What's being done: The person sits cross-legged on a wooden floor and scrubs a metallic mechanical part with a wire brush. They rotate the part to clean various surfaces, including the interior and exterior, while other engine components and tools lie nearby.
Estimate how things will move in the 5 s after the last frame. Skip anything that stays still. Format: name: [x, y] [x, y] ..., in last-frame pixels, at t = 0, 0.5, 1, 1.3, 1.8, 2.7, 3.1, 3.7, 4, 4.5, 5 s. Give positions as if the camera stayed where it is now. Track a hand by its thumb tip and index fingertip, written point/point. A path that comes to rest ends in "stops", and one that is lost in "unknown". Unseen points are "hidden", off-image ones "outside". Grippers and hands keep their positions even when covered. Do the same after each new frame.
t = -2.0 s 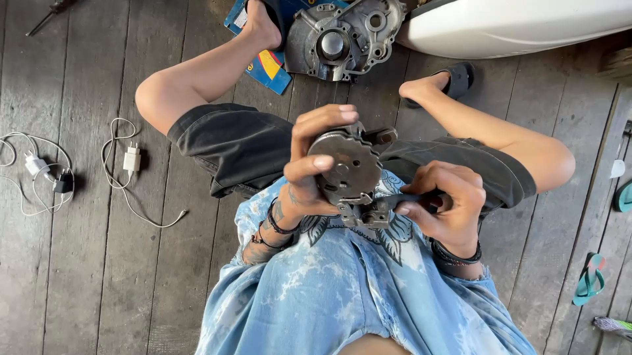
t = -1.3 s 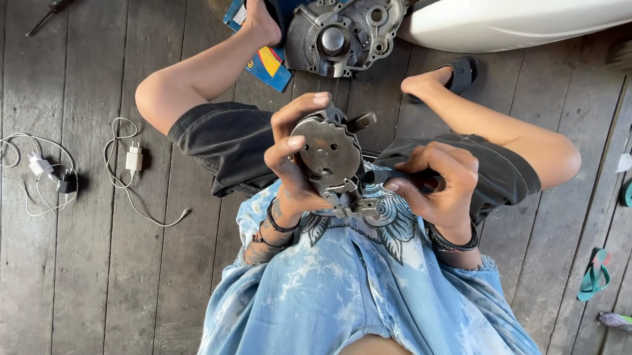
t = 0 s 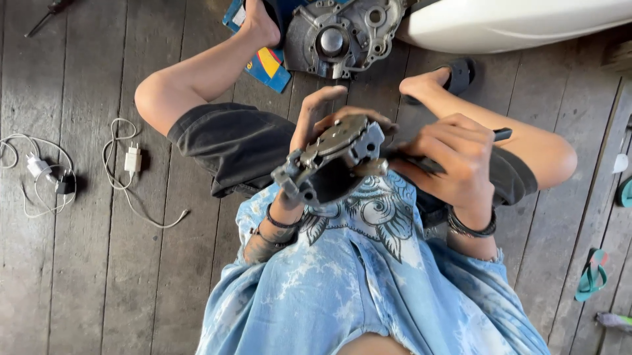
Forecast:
metal gear selector housing: [332, 162] [337, 177] [349, 175] [350, 172] [351, 167] [335, 162] [333, 180] [359, 178] [363, 178] [353, 168] [354, 169]
black wire brush: [439, 155] [460, 138] [450, 151] [446, 149] [448, 168] [429, 161] [436, 180] [430, 175] [441, 163] [436, 163] [430, 163]
left hand: [359, 190]/[334, 96] [370, 186]/[359, 105] [314, 226]/[362, 97] [316, 220]/[361, 91] [343, 211]/[361, 70] [319, 177]/[339, 81] [319, 227]/[338, 86] [330, 227]/[378, 107] [340, 231]/[373, 98] [325, 230]/[353, 85] [327, 217]/[357, 89]
right hand: [386, 155]/[405, 154] [420, 158]/[421, 147] [410, 166]/[414, 153] [413, 157]/[418, 147] [410, 162]/[419, 165] [403, 153]/[410, 154] [406, 172]/[414, 175] [394, 182]/[403, 178] [408, 166]/[418, 165] [405, 155]/[407, 154] [394, 167]/[401, 162]

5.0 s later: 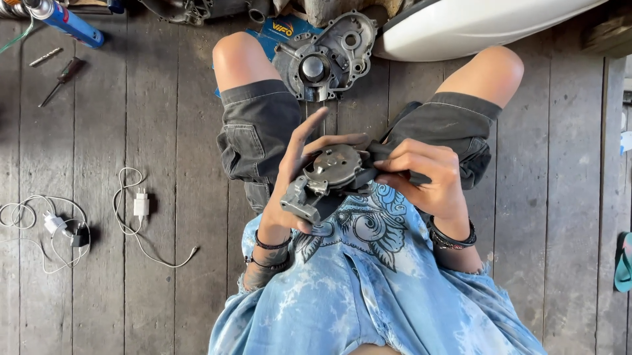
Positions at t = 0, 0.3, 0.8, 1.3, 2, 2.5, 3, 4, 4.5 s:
metal gear selector housing: [328, 182] [321, 182] [323, 174] [306, 160] [326, 173] [322, 176] [311, 162] [323, 160] [321, 157]
black wire brush: [410, 168] [398, 175] [394, 177] [375, 188] [414, 152] [416, 149] [392, 167] [392, 159] [390, 153]
left hand: [306, 231]/[323, 110] [309, 245]/[311, 123] [319, 238]/[312, 113] [300, 160]/[289, 114] [275, 185]/[345, 129] [284, 174]/[347, 131] [292, 201]/[314, 118] [361, 196]/[321, 128] [356, 193]/[318, 127]
right hand: [376, 177]/[382, 171] [373, 170]/[379, 177] [369, 174]/[375, 176] [355, 182]/[359, 182] [378, 168]/[382, 165] [401, 156]/[403, 150] [387, 169]/[393, 180] [373, 150]/[385, 157] [369, 149]/[378, 150]

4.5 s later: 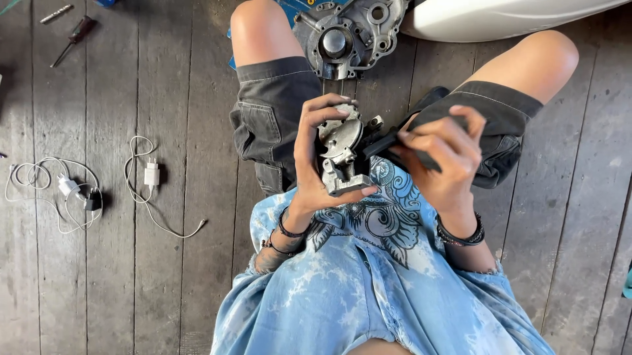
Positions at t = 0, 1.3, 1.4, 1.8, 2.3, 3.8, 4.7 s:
black wire brush: [417, 146] [473, 130] [461, 134] [464, 127] [461, 130] [461, 124] [446, 130]
left hand: [379, 190]/[344, 115] [383, 194]/[355, 119] [384, 198]/[354, 120] [382, 197]/[354, 120] [383, 196]/[354, 118] [377, 201]/[352, 113] [305, 148]/[362, 110]
right hand: [395, 140]/[403, 142] [400, 146]/[431, 127] [377, 158]/[405, 149] [392, 154]/[413, 136] [386, 158]/[409, 138] [405, 146]/[425, 125] [404, 149]/[423, 131]

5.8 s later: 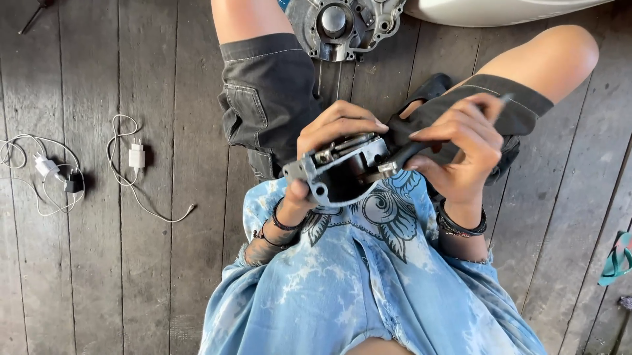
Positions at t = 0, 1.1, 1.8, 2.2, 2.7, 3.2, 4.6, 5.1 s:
metal gear selector housing: [341, 171] [345, 190] [329, 177] [329, 181] [346, 183] [357, 170] [358, 118] [348, 124]
black wire brush: [439, 138] [431, 155] [429, 143] [429, 157] [428, 165] [420, 172] [423, 149] [428, 145]
left hand: [298, 186]/[380, 133] [347, 220]/[392, 147] [279, 211]/[367, 112] [278, 202]/[371, 102] [317, 220]/[387, 118] [345, 185]/[402, 124] [333, 135]/[355, 83] [329, 159]/[340, 102]
right hand: [406, 166]/[414, 138] [398, 160]/[402, 152] [391, 163]/[398, 140] [405, 155]/[406, 151] [408, 164]/[415, 162] [398, 175]/[407, 168] [389, 152]/[396, 150] [398, 153]/[410, 145]

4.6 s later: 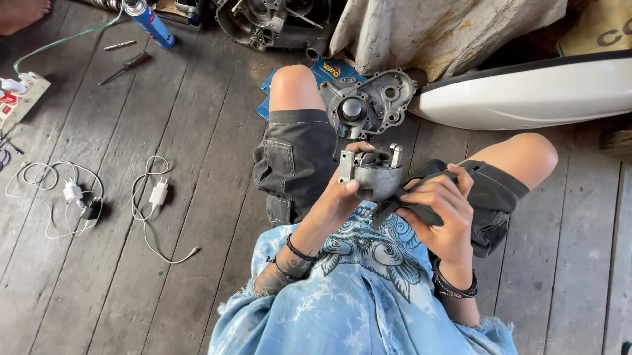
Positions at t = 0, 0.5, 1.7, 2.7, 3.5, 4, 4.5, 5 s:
metal gear selector housing: [373, 174] [367, 175] [371, 171] [360, 161] [353, 170] [356, 180] [363, 181] [364, 183]
black wire brush: [423, 202] [426, 200] [425, 193] [421, 204] [422, 199] [420, 218] [429, 213] [434, 212]
left hand: [354, 182]/[372, 150] [351, 196]/[360, 160] [353, 178]/[361, 159] [384, 215]/[340, 123] [388, 220]/[337, 135] [389, 229]/[343, 141] [391, 225]/[339, 155] [385, 227]/[339, 173]
right hand: [395, 202]/[402, 201] [402, 204]/[412, 199] [409, 193]/[419, 190] [401, 196]/[407, 199] [406, 185]/[411, 188] [400, 211]/[407, 217] [408, 204]/[415, 209] [411, 204]/[424, 207]

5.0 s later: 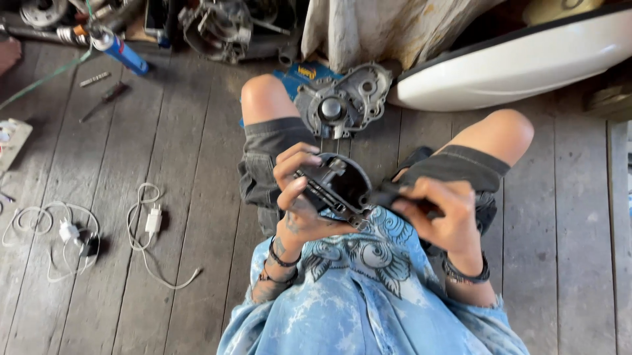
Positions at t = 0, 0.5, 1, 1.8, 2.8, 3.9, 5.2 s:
metal gear selector housing: [336, 187] [336, 202] [340, 211] [338, 196] [341, 210] [338, 170] [338, 174]
black wire brush: [415, 203] [417, 203] [410, 206] [405, 204] [407, 186] [426, 177] [413, 183]
left hand: [364, 227]/[307, 182] [367, 250]/[297, 169] [349, 258]/[303, 154] [343, 250]/[313, 133] [320, 258]/[334, 141] [317, 180]/[335, 130] [312, 177]/[335, 133]
right hand: [391, 199]/[405, 199] [396, 195]/[403, 198] [395, 210]/[406, 208] [393, 211]/[405, 203] [392, 202]/[392, 184] [386, 184]/[398, 176] [372, 194]/[384, 189]

